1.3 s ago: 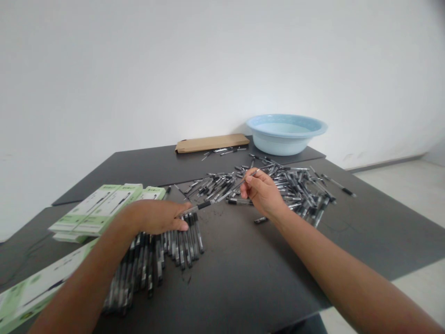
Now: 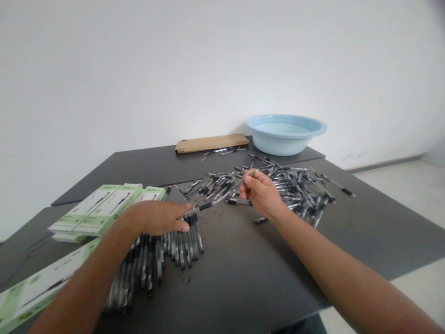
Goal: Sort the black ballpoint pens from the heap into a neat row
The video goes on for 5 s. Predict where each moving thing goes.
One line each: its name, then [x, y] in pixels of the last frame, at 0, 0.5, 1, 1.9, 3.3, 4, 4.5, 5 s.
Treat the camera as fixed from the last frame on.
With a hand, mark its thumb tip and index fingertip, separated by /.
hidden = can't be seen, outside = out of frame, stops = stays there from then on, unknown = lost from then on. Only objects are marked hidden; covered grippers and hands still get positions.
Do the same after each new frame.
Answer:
right hand: [244, 178]/[247, 181] [244, 178]/[246, 181] [244, 178]/[246, 182] [244, 178]/[246, 181] [242, 182]/[243, 181] [239, 188]/[238, 187] [235, 191]/[235, 189] [235, 192]/[234, 188]

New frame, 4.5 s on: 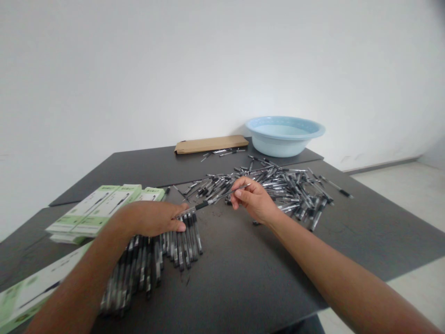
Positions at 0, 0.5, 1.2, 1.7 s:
right hand: [235, 192]/[234, 190] [234, 193]/[233, 189] [252, 178]/[237, 184] [251, 179]/[247, 190]

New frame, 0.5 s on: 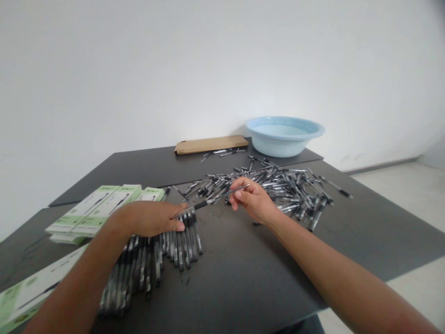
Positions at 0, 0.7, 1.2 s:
right hand: [234, 193]/[233, 190] [252, 178]/[236, 184] [251, 179]/[246, 190]

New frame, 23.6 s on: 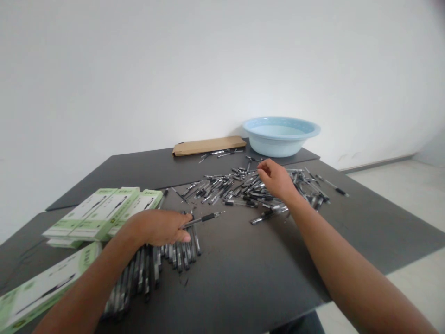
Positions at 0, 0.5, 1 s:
right hand: [259, 172]/[257, 171] [254, 188]/[247, 189] [256, 185]/[254, 188]

